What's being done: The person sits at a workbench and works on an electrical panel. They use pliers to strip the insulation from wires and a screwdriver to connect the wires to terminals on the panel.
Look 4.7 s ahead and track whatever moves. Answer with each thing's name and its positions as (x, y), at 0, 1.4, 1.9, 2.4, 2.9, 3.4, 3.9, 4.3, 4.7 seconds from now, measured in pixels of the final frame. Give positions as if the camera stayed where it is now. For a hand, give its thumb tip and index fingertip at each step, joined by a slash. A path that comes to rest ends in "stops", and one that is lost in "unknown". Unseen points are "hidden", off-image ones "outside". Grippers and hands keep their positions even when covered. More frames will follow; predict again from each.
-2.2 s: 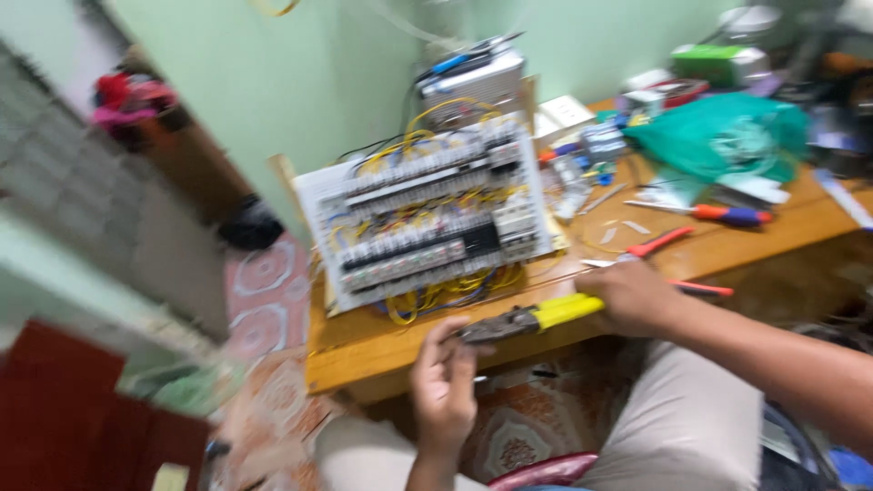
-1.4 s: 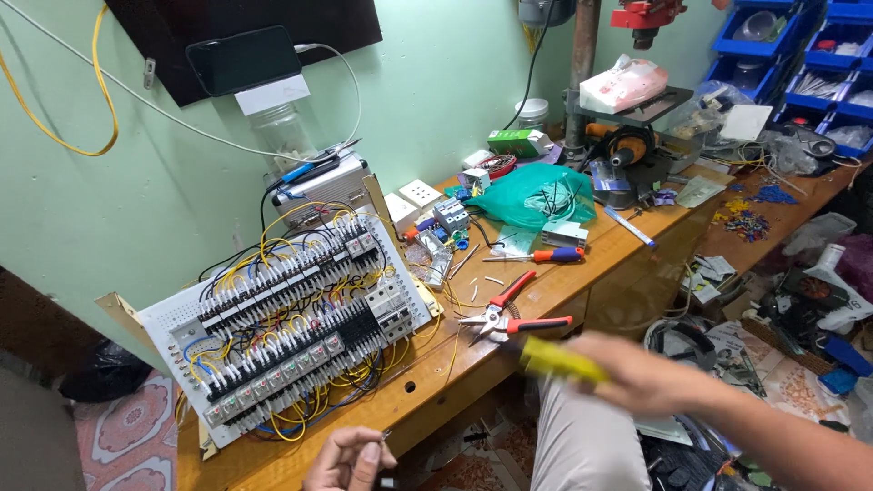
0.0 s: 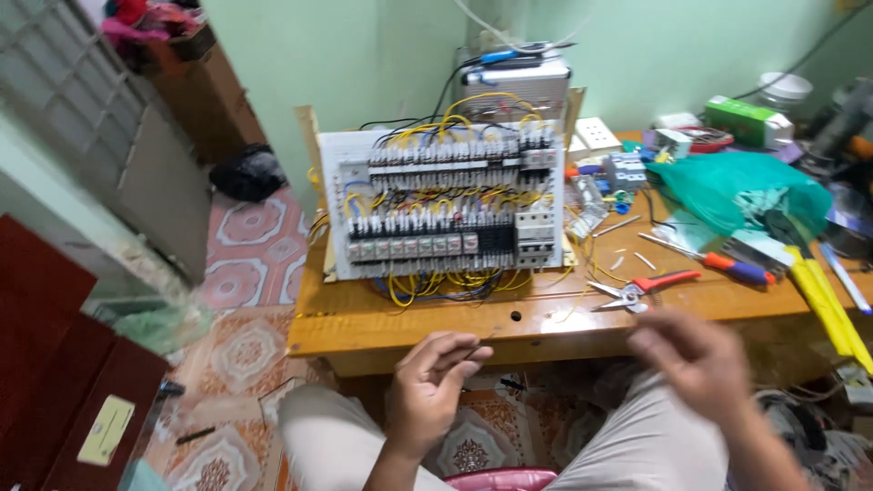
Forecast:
orange and blue screwdriver: (716, 262) (716, 262) (716, 262) (716, 262) (716, 262) (670, 264) (600, 267) (400, 262) (391, 267)
black wire with white sleeves: hidden (501, 372) (512, 373) (503, 386) (433, 370) (429, 307) (428, 310) (421, 307) (421, 307)
left hand: (476, 361)/(476, 342) (505, 371)/(499, 369) (514, 373)/(512, 373) (511, 379)/(507, 376) (412, 327)/(408, 322) (401, 277)/(398, 275) (400, 278)/(401, 269) stops
right hand: (643, 332)/(643, 313) (520, 370)/(528, 357) (522, 371)/(530, 362) (536, 378)/(538, 361) (741, 285)/(753, 264) unknown

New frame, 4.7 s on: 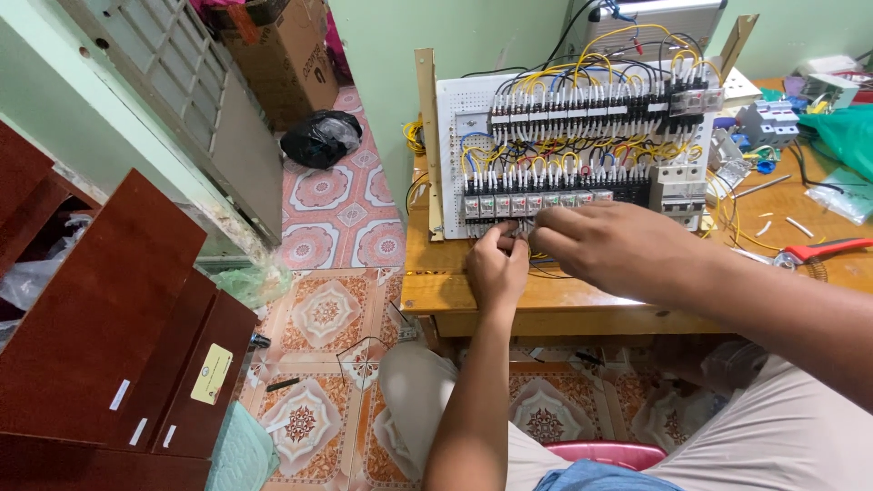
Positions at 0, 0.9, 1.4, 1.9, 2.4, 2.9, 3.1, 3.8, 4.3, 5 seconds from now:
orange and blue screwdriver: (537, 226) (524, 229) (517, 230) (513, 236) stops
right hand: (553, 250)/(546, 242) (531, 255)/(518, 245) (545, 247)/(527, 243) (552, 245)/(527, 251) (542, 256)/(544, 247) (550, 258)/(547, 249) (550, 257)/(550, 247) (550, 258)/(549, 248) (543, 259)/(524, 251) (548, 262)/(530, 247)

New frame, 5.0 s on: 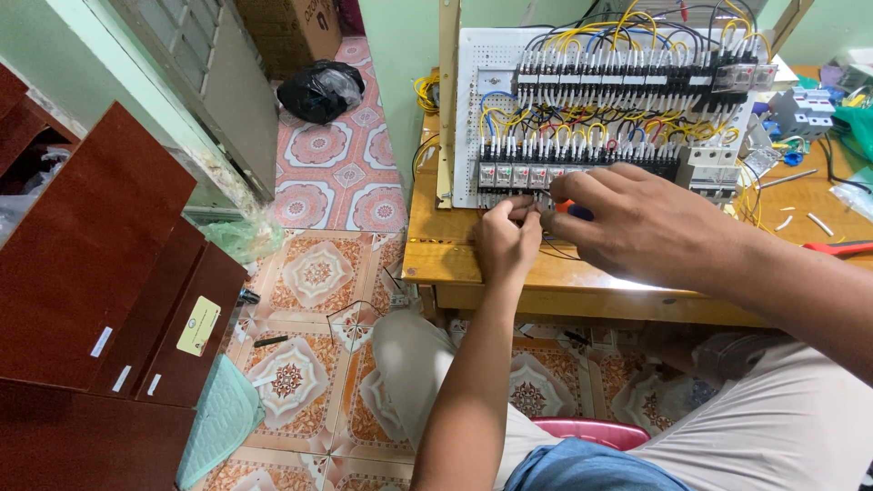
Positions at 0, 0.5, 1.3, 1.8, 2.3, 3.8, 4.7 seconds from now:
black wire with white sleeves: (557, 254) (564, 260) (560, 261) (558, 261) (556, 253) (559, 252) (539, 243)
left hand: (536, 211)/(533, 205) (535, 211)/(533, 205) (535, 212)/(534, 206) (536, 210)/(534, 209) (534, 206)/(533, 204) (539, 206)/(536, 204) (541, 250)/(539, 223)
right hand: (573, 240)/(556, 222) (568, 236)/(569, 227) (570, 242)/(565, 231) (570, 248)/(572, 231) (570, 239)/(560, 220) (576, 219)/(566, 209) (563, 213)/(583, 205)

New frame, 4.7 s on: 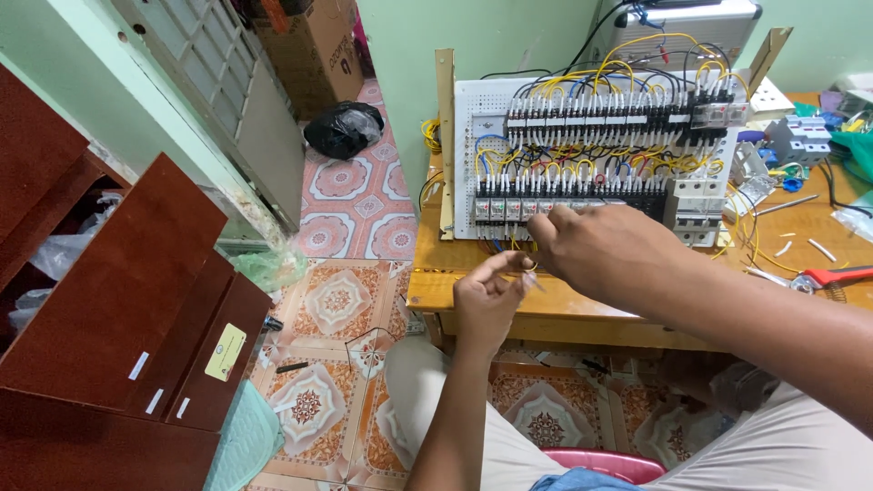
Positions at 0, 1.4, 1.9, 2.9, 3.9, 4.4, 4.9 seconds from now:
black wire with white sleeves: (527, 273) (501, 243) (499, 244) hidden hidden hidden hidden
left hand: (529, 280)/(526, 255) (500, 243)/(497, 242) (497, 249)/(495, 246) (490, 254)/(491, 257) (503, 249)/(500, 248) (501, 255)/(499, 246) (493, 259)/(491, 248)
right hand: (539, 247)/(559, 239) (516, 236)/(527, 224) (504, 241)/(518, 232) (465, 267)/(482, 243) (479, 257)/(490, 245) (493, 270)/(493, 248) (475, 255)/(471, 250)

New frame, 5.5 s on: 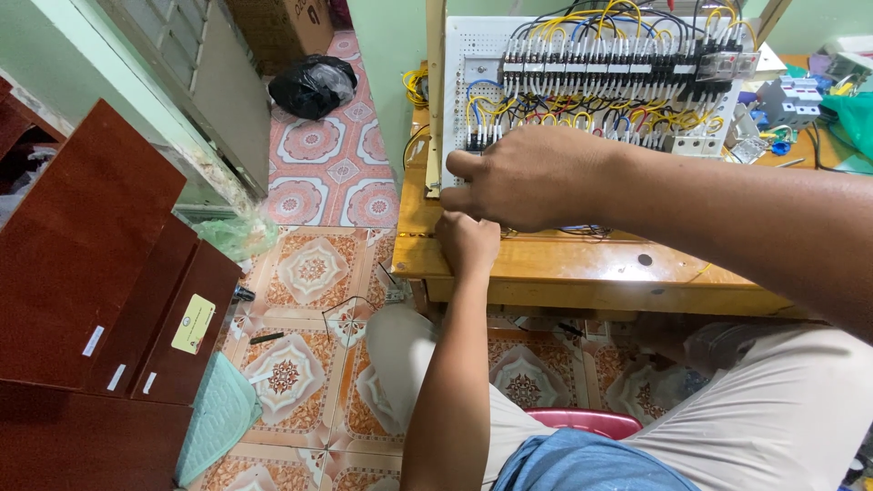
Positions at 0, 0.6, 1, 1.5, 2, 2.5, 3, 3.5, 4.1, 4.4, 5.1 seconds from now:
left hand: (475, 223)/(472, 212) (476, 225)/(464, 210) (484, 214)/(474, 206) (478, 213)/(476, 205) (481, 209)/(489, 211) (484, 206)/(488, 211) (495, 204)/(489, 207) (488, 212)/(481, 213) (486, 214)/(483, 213) (488, 215)/(485, 210) (499, 198)/(493, 191)
right hand: (478, 199)/(464, 202) (489, 194)/(460, 204) (486, 209)/(465, 207) (496, 199)/(466, 205) (501, 209)/(477, 211) (493, 209)/(498, 205) (487, 193)/(502, 204) (491, 183)/(499, 195) (486, 196)/(499, 210) (492, 218)/(503, 201) outside

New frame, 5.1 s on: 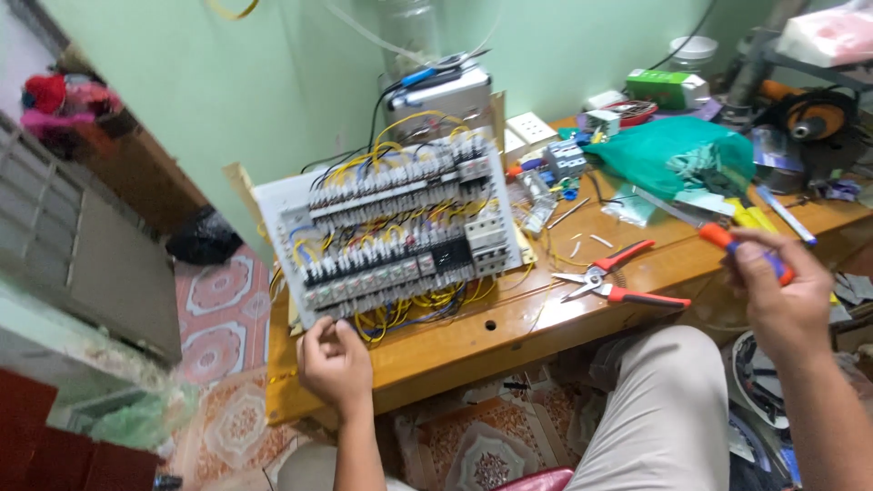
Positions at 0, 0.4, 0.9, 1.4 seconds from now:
orange and blue screwdriver: (718, 236) (704, 253) (689, 237) (689, 237)
short yellow wire: (536, 318) (536, 318) (534, 291) (532, 291)
left hand: (335, 325)/(330, 320) (542, 334)/(528, 309) (519, 309)/(517, 309) (510, 306)/(516, 301)
right hand: (742, 245)/(733, 236) (701, 278)/(695, 262) (636, 261)/(637, 246) (572, 261)/(578, 261)

